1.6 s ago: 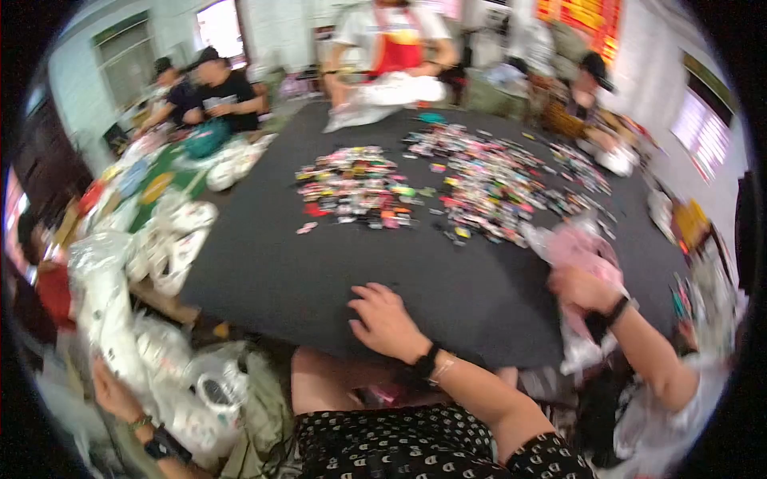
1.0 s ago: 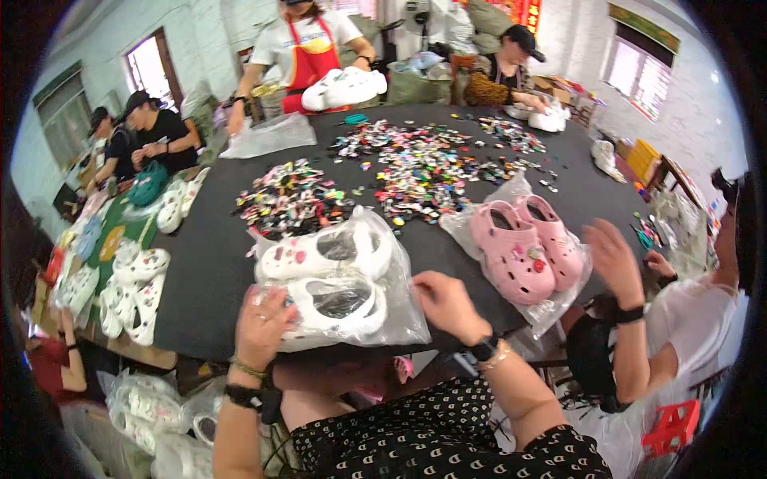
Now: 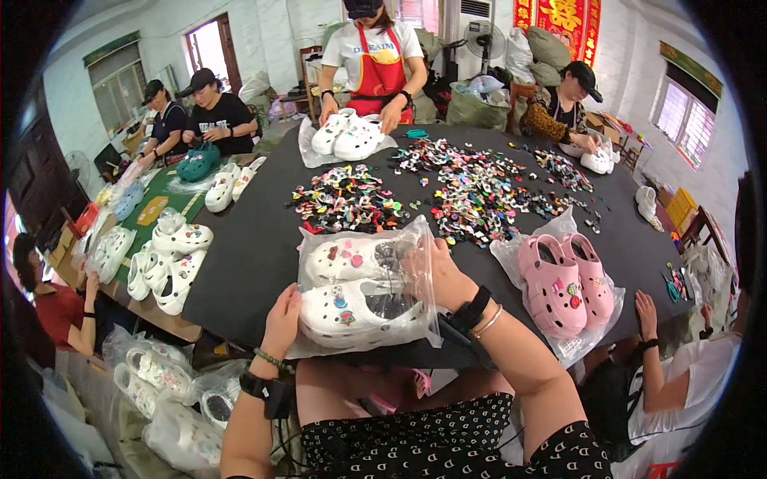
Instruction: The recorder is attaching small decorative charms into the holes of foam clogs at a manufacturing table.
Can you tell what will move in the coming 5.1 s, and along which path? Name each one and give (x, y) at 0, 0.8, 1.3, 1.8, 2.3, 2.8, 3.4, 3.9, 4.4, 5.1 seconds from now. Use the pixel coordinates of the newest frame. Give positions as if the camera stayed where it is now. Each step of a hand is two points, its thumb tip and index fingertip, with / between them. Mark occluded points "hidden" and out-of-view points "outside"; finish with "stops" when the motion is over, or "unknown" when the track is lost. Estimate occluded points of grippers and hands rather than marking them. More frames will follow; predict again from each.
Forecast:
white clog with blue charms: (360, 314) (388, 322) (383, 307) (364, 278) (373, 297) (364, 340) (372, 291) (319, 284) stops
white clog with pink charms: (360, 257) (407, 260) (400, 243) (416, 234) (426, 266) (404, 270) (428, 255) (390, 273) (393, 282) (393, 282)
clear plastic bag with printed label: (366, 290) (310, 312) (299, 297) (295, 253) (288, 271) (316, 282) (219, 289) (198, 281) (285, 364) (367, 377)
left hand: (294, 294)/(292, 285) (230, 281)/(232, 285) (195, 291)/(198, 306) (297, 342)/(236, 287) (318, 337)/(328, 329) (274, 280)/(245, 249) (166, 289)/(166, 292) (156, 318)/(145, 311) (302, 359)/(318, 344) (363, 408)/(328, 318)
right hand: (405, 291)/(408, 265) (449, 312)/(453, 297) (446, 292)/(455, 277) (436, 288)/(454, 280) (442, 294)/(460, 289) (442, 327)/(450, 317) (443, 293)/(459, 292) (364, 318)/(373, 275) (338, 370)/(287, 366) (409, 369)/(378, 359)

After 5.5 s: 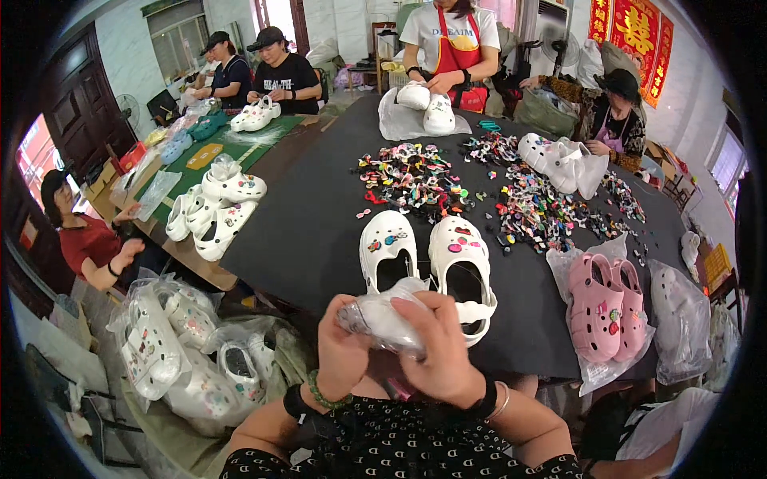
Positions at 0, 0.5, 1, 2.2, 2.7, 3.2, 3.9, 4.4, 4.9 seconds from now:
white clog with blue charms: (388, 254) (388, 254) (378, 270) (393, 254) (389, 263) (353, 248) (370, 216) (345, 234) (345, 234)
white clog with pink charms: (461, 275) (461, 275) (461, 275) (461, 275) (461, 275) (461, 275) (440, 259) stops
clear plastic bag with printed label: (386, 319) (390, 287) (415, 254) (408, 259) (397, 256) (343, 252) (331, 241) (323, 232) (323, 232)
left hand: (375, 324)/(374, 305) (378, 329)/(400, 314) (370, 265)/(360, 237) (405, 257)/(377, 221) (386, 248)/(383, 228) (335, 233)/(353, 223) (357, 228)/(364, 211) (419, 225)/(430, 238) (433, 260)/(437, 257)
right hand: (406, 347)/(397, 302) (399, 320)/(400, 264) (421, 260)/(431, 227) (431, 256)/(422, 222) (403, 242)/(406, 226) (492, 262)/(508, 257) (367, 331)/(393, 283) (491, 271)/(490, 264) (482, 244)/(487, 226)

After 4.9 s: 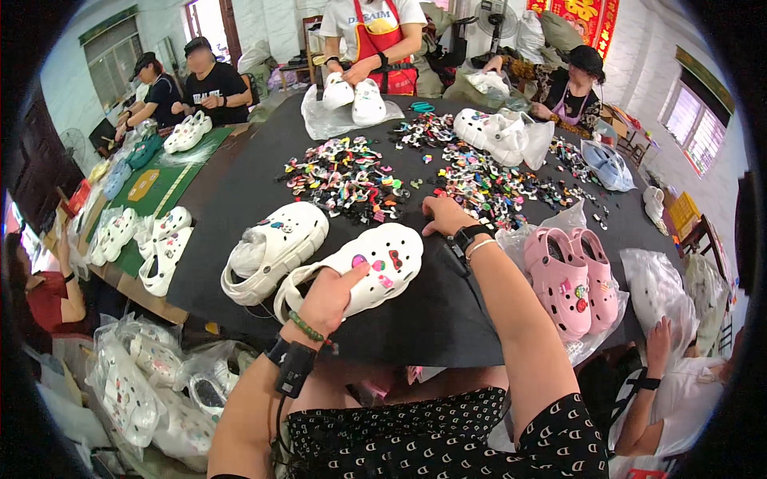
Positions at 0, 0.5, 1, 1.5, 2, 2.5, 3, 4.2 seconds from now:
white clog with pink charms: (357, 271) (358, 274) (343, 284) (341, 286) (343, 287) (351, 281) (352, 279) (298, 285)
small yellow-green charm: hidden (408, 223) (375, 264) (381, 268) hidden hidden hidden (302, 263)
left hand: (366, 267)/(372, 261) (370, 268)/(374, 258) (374, 274)/(376, 261) (381, 285)/(379, 270) (381, 283)/(381, 263) (378, 269)/(376, 262) (374, 277)/(370, 265) (278, 253)/(254, 274)
right hand: (424, 235)/(428, 215) (414, 226)/(408, 219) (386, 260)/(383, 254) (397, 261)/(367, 219) (388, 271)/(367, 220) (390, 274)/(378, 219) (379, 274)/(375, 228) (434, 208)/(439, 199)

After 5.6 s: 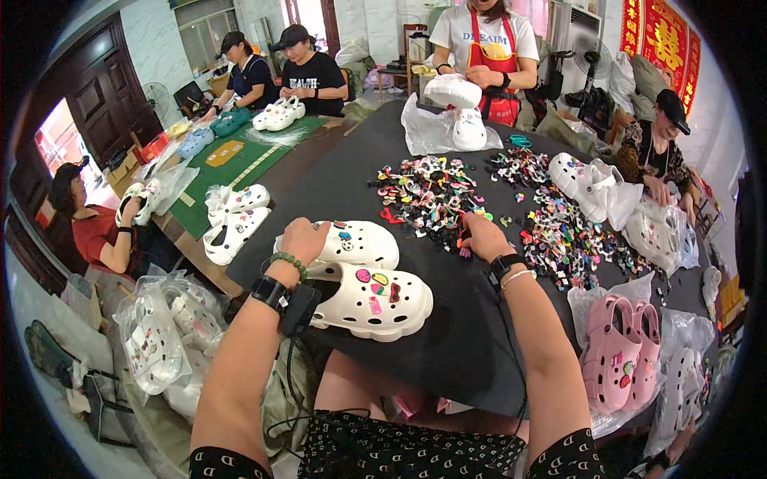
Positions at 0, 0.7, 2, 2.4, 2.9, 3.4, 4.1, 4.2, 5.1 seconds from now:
white clog with blue charms: (348, 245) (385, 243) (389, 242) (385, 243) (384, 244) (383, 244) (385, 244) (388, 243) (380, 244)
small reddish charm: hidden hidden (466, 210) (409, 228) (412, 231) (412, 229) hidden hidden hidden
left hand: (328, 220)/(307, 240) (380, 240)/(358, 246) (381, 242)/(363, 246) stops
right hand: (468, 237)/(466, 226) (467, 234)/(466, 229) (467, 218)/(467, 219) (413, 233)/(411, 227) (414, 235)/(418, 227) (413, 237)/(419, 223) (405, 241)/(413, 215) (406, 239)/(416, 215) (402, 240)/(413, 221)

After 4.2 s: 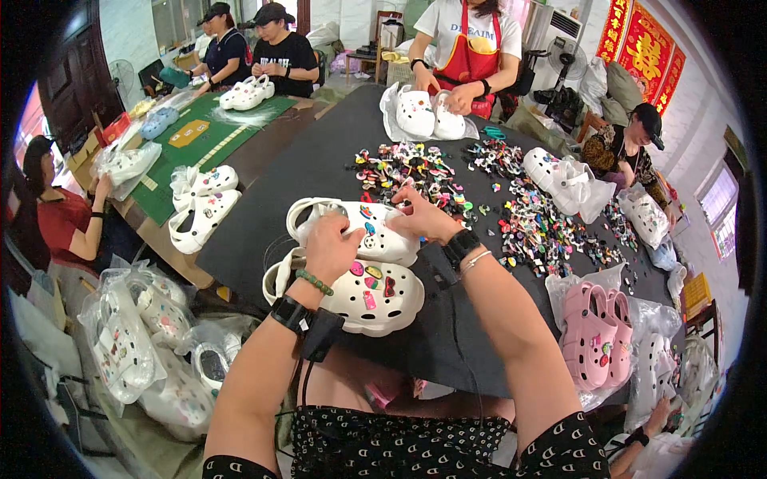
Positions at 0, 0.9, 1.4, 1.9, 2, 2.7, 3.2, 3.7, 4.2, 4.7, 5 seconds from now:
white clog with blue charms: (362, 230) (351, 231) (351, 230) (345, 251) (332, 254) (326, 253) (256, 229) (142, 148) (129, 188) stops
white clog with pink charms: (360, 295) (360, 295) (360, 295) (360, 295) (360, 295) (346, 304) (308, 282) (183, 159) (151, 197) stops
clear plastic bag with printed label: (319, 216) (311, 216) (313, 214) (311, 229) (311, 233) (306, 236) (257, 226) hidden hidden hidden hidden
small yellow-green charm: (374, 271) (374, 271) (374, 271) (374, 271) (374, 271) (374, 283) (330, 259) hidden hidden hidden hidden
left hand: (361, 235)/(342, 236) (358, 234)/(340, 236) (354, 226)/(342, 228) (320, 227)/(310, 220) (305, 243)/(296, 221) (308, 278)/(294, 247) (254, 264)/(244, 255) (168, 169)/(143, 163) (187, 218)/(178, 218) (173, 261)/(171, 261) (193, 258)/(193, 260)
right hand: (383, 225)/(390, 202) (379, 227)/(386, 207) (373, 236)/(383, 205) (381, 238)/(392, 218) (399, 251)/(406, 225) (439, 341)/(440, 319) (443, 345)/(443, 325) (447, 342)/(447, 323) (444, 342)/(443, 324) (446, 339)/(444, 322) (453, 344)/(454, 327)

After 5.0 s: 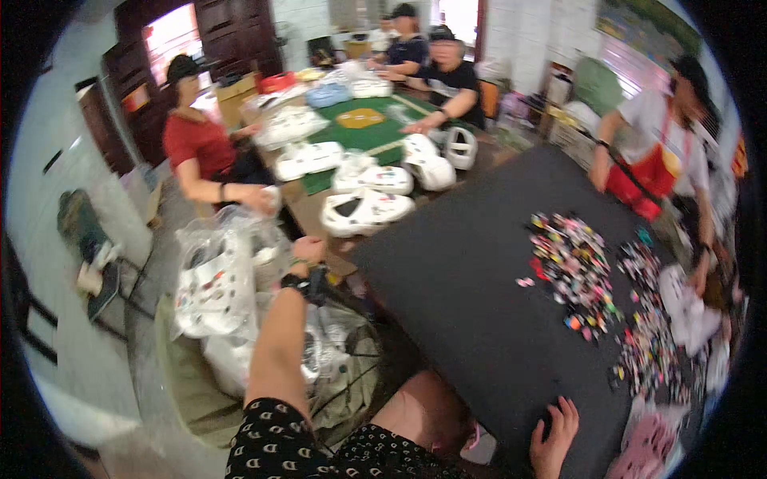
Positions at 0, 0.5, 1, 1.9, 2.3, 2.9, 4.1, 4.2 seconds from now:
pair of pink clogs: (645, 445) (645, 445) (638, 453) hidden (653, 461) (556, 379) (638, 433) (638, 433)
clear plastic bag: (646, 464) (646, 464) (646, 464) (639, 460) (606, 476) (457, 358) (658, 450) (648, 454)
left hand: (329, 243)/(327, 243) (375, 262)/(371, 242) (454, 346)/(458, 326) outside/(615, 467) (574, 460)/(579, 455) (346, 328)/(342, 323) (485, 444)/(503, 392) (481, 447)/(500, 395)
right hand: (544, 425)/(553, 410) (544, 424)/(558, 409) (628, 470)/(657, 439) unknown

